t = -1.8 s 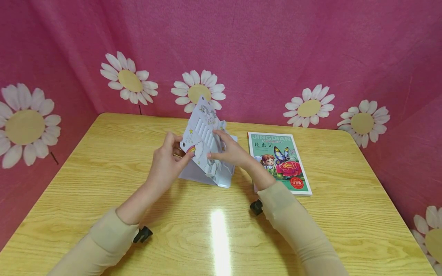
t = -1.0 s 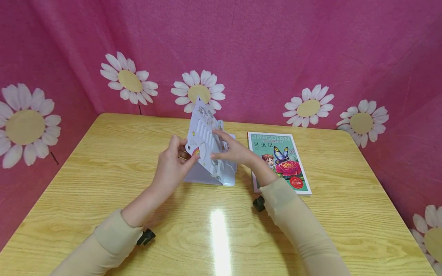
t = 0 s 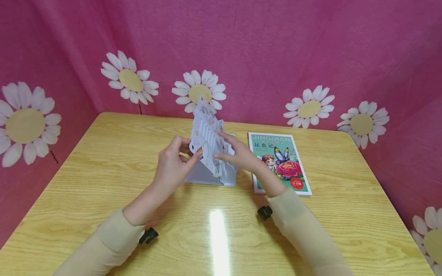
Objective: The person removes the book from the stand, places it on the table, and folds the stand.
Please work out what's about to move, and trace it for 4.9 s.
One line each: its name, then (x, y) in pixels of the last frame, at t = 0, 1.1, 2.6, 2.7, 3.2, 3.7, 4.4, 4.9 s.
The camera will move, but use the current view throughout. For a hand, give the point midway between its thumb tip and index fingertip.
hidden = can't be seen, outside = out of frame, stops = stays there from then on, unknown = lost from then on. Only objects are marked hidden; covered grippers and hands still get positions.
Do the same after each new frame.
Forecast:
pale lavender folding book stand with unicorn print: (210, 146) (215, 148) (219, 150) stops
left hand: (201, 149) (212, 144) (215, 140) (213, 140) (207, 141) (206, 145) (202, 151) unknown
right hand: (220, 143) (223, 152) (225, 152) (225, 152) (229, 152) (233, 152) stops

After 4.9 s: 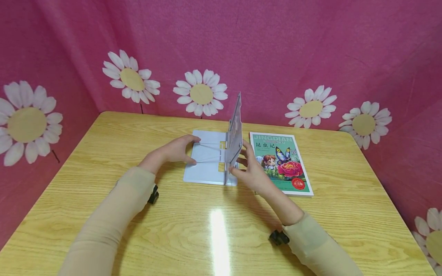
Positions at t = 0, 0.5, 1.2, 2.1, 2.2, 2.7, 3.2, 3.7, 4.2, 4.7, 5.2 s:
pale lavender folding book stand with unicorn print: (221, 152) (220, 152) (221, 151) (220, 152) (219, 152) (219, 151) (216, 148) (214, 145) (211, 144) (210, 146) (207, 147)
right hand: (236, 153) (235, 153) (235, 152) (232, 153) (230, 153) (225, 152) (221, 153) (217, 155) (215, 156) (223, 153) (228, 151)

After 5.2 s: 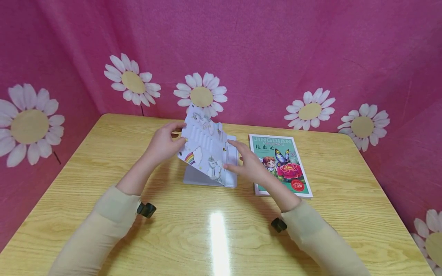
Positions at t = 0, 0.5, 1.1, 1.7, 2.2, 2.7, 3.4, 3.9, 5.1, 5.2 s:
pale lavender folding book stand with unicorn print: (207, 149) (205, 150) (202, 153) stops
left hand: (189, 132) (181, 137) (176, 145) (175, 151) (176, 153) (176, 154) (185, 154) (208, 169) (212, 176) (212, 176)

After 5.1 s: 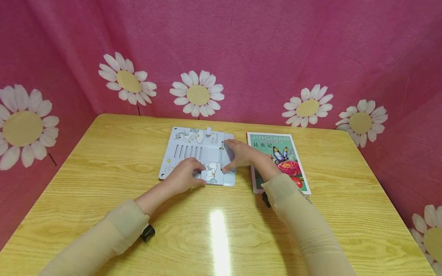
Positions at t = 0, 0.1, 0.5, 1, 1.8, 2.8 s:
left hand: (210, 176) (210, 176) (210, 171) (210, 142) (213, 132) (214, 131)

